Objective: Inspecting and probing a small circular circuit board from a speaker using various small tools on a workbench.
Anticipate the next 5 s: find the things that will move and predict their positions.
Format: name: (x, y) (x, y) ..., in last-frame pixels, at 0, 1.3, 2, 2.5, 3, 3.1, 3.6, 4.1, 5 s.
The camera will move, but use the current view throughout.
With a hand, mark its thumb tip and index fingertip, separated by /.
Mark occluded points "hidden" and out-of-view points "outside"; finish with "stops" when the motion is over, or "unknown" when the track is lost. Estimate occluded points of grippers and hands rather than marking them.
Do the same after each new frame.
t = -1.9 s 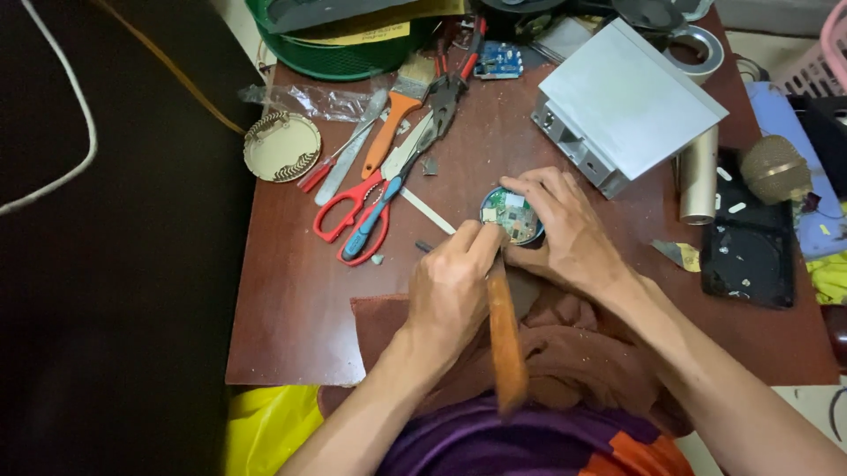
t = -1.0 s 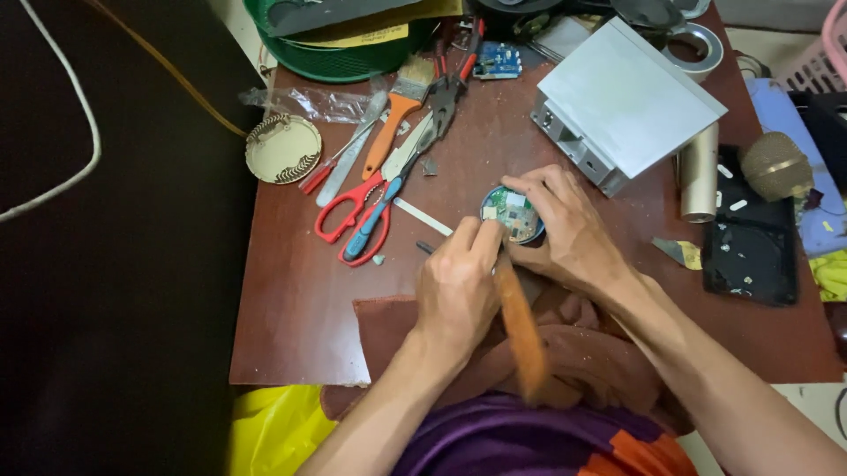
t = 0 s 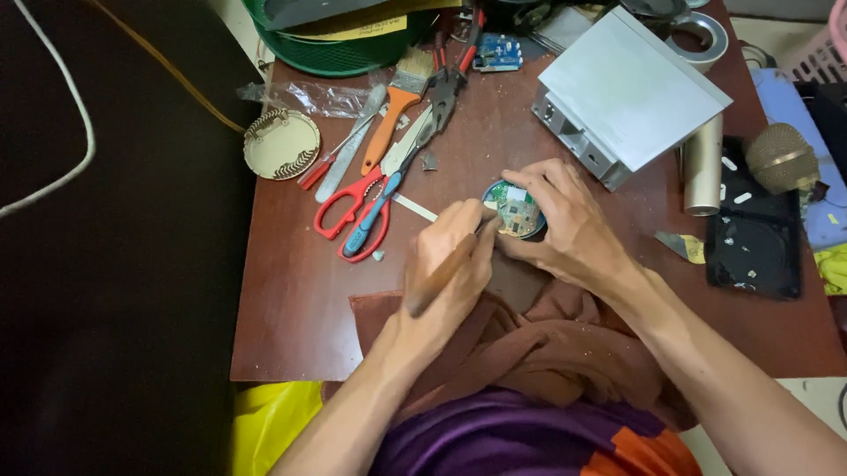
wooden-handled knife: (457, 258) (426, 201) (447, 227) (442, 221) (442, 222) (446, 238) (444, 234) (419, 185) (422, 205)
left hand: (501, 223)/(492, 227) (490, 217)/(484, 223) (494, 223)/(488, 223) (496, 218)/(493, 225) (495, 214)/(483, 223) (495, 217)/(485, 230) (499, 218)/(492, 224) (485, 213)/(485, 215) (488, 220)/(484, 224)

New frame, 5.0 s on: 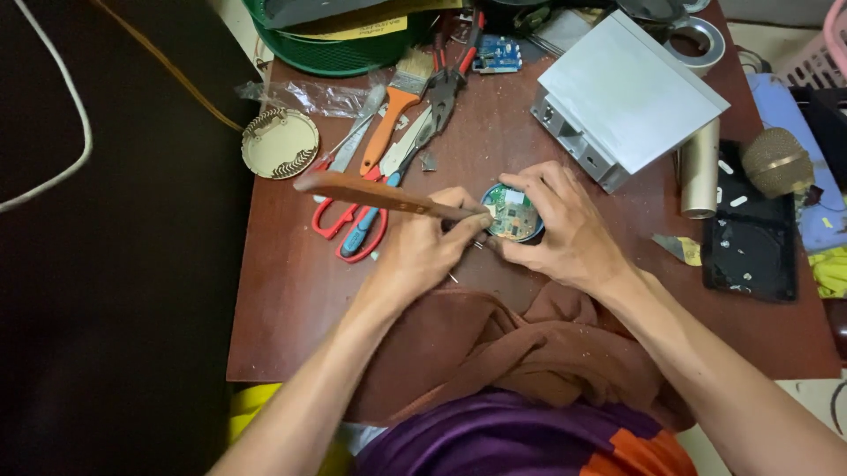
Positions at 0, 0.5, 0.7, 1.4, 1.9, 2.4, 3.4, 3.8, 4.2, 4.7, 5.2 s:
round blue speaker with circuit board: (512, 212) (511, 214) (512, 213) (518, 202) (521, 196) (517, 197) (522, 190) (518, 191) (523, 194) stops
wooden-handled knife: (421, 206) (421, 213) (431, 209) (368, 158) stops
metal tweezers: (415, 197) (415, 197) (415, 197) (415, 197) (415, 197) (415, 197) (474, 211) (475, 237) (490, 232) (494, 237) (495, 242)
small black screwdriver: (451, 276) (451, 276) (451, 276) (451, 276) (426, 253) (425, 243) (423, 217) stops
left hand: (487, 222)/(483, 226) (491, 220)/(479, 227) (492, 218)/(483, 220) (432, 122)/(440, 153) (415, 264)/(424, 251) (437, 235)/(434, 223) (493, 235)/(489, 200) (501, 221)/(510, 205) (509, 220)/(506, 217) (508, 220)/(507, 220) (508, 224)/(507, 224)
right hand: (503, 244)/(501, 179) (508, 246)/(501, 181) (500, 241)/(502, 179) (503, 232)/(521, 167) (507, 225)/(523, 162) (505, 225)/(525, 163) (532, 196)/(534, 200) (524, 200)/(524, 180) (510, 217)/(527, 166) stops

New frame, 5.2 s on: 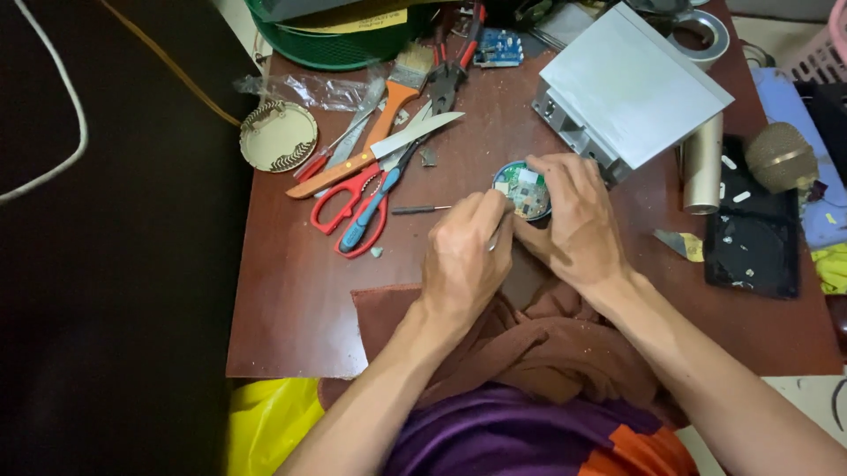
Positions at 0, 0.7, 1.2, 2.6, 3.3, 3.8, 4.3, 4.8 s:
wooden-handled knife: (373, 152) (373, 152) (373, 152) (373, 152) (373, 152) (368, 157) (387, 209) (399, 207)
metal tweezers: (496, 235) (494, 250) (489, 252) (451, 204) (442, 162) stops
left hand: (509, 218)/(508, 218) (508, 220)/(505, 232) (505, 224)/(503, 231) (483, 194)/(476, 191) (440, 183)/(413, 192) (428, 145)/(430, 130) (493, 191)/(482, 200) (493, 193)/(493, 204)
right hand: (511, 211)/(526, 164) (511, 209)/(525, 161) (506, 210)/(526, 159) (496, 215)/(539, 160) (499, 217)/(532, 158) (490, 223)/(541, 164) (499, 219)/(547, 171) (540, 200)/(554, 178)

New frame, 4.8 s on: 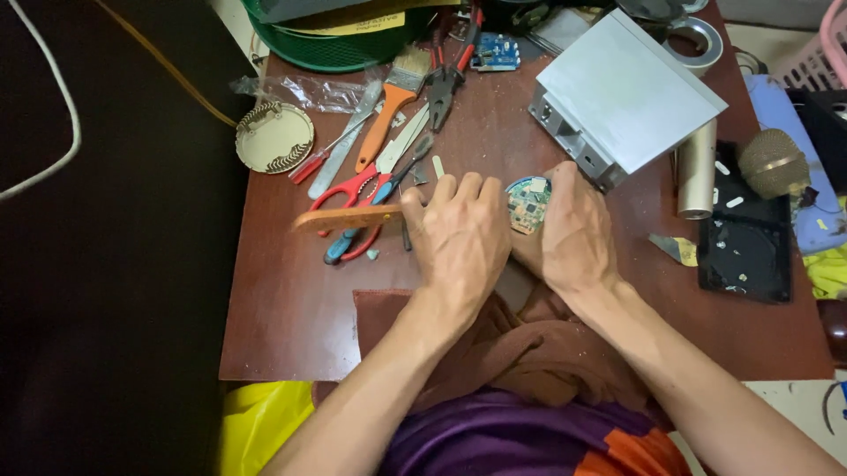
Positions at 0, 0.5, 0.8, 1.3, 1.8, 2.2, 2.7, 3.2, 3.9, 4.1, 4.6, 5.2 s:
wooden-handled knife: (394, 212) (395, 203) (393, 199) (376, 201) (374, 203) (379, 206) (394, 195) (412, 191) (390, 228) (392, 230) (397, 226) (391, 217)
left hand: (488, 198)/(488, 209) (486, 195)/(489, 201) (488, 193)/(487, 202) (485, 195)/(472, 214) (483, 202)/(470, 219) (484, 199)/(475, 217) (487, 204)/(489, 217) (506, 221)/(498, 209) (499, 219)/(486, 222) (499, 208)/(487, 218) (495, 211)/(493, 218) (491, 209)/(488, 216)
right hand: (535, 205)/(549, 183) (542, 199)/(544, 186) (519, 203)/(538, 178) (508, 245)/(520, 156) (521, 233)/(520, 147) (504, 224)/(532, 156) (500, 229)/(529, 162) (516, 230)/(532, 163) (510, 220)/(548, 164) stops

